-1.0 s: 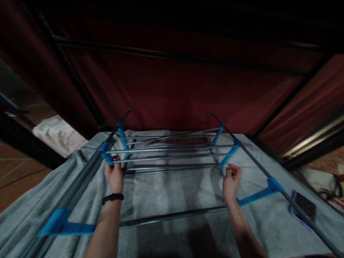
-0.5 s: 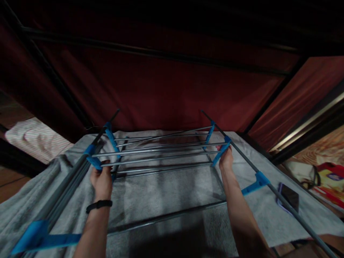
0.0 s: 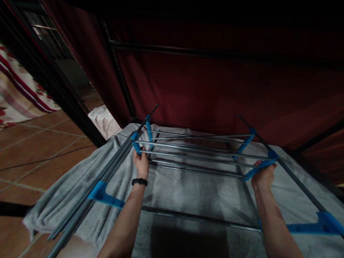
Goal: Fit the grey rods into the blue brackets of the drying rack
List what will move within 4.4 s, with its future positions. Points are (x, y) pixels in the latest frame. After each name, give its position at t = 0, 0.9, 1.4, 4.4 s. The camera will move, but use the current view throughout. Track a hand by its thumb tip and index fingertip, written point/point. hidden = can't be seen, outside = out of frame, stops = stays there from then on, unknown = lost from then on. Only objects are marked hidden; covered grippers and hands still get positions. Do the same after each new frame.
drying rack with blue brackets: (198, 158) (197, 159) (194, 158) (190, 157)
left hand: (144, 148)/(143, 151) (146, 153)/(143, 151) (123, 140)/(131, 139) (206, 169)/(213, 167)
right hand: (274, 163)/(261, 163) (271, 160)/(264, 161) (287, 153)/(269, 154) (243, 175)/(245, 171)

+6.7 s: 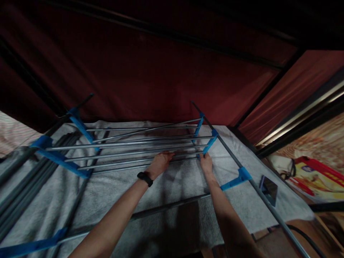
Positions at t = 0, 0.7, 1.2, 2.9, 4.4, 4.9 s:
drying rack with blue brackets: (149, 152) (155, 155) (155, 153) (159, 154) (160, 154) (157, 155)
left hand: (170, 159)/(175, 155) (96, 184)/(100, 178) (88, 181)/(90, 180) unknown
right hand: (201, 153)/(201, 154) (174, 168)/(170, 163) (166, 167)/(162, 166) (163, 168)/(164, 168) (162, 168)/(164, 170) (159, 169)/(160, 169)

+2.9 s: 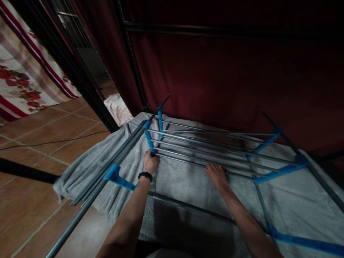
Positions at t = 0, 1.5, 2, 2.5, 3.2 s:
right hand: (207, 170)/(207, 171) (205, 170)/(206, 172) (203, 169)/(203, 169) (205, 169)/(204, 165) (215, 174)/(210, 167)

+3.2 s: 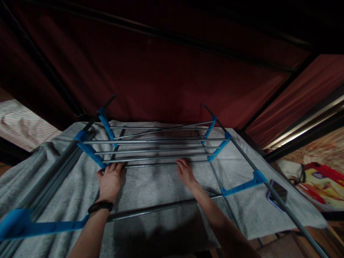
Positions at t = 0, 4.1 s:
right hand: (180, 168)/(174, 164) (209, 157)/(209, 157)

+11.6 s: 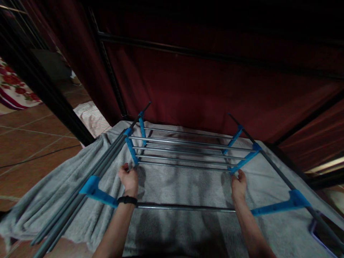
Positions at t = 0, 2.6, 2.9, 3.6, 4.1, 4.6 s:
grey metal rod: hidden hidden (191, 140) (215, 135) (192, 180) (188, 182)
left hand: (133, 169)/(129, 165) (167, 175)/(168, 179) (167, 174)/(167, 178) (165, 182)/(165, 185) (159, 188)/(162, 187) (169, 184)/(172, 183)

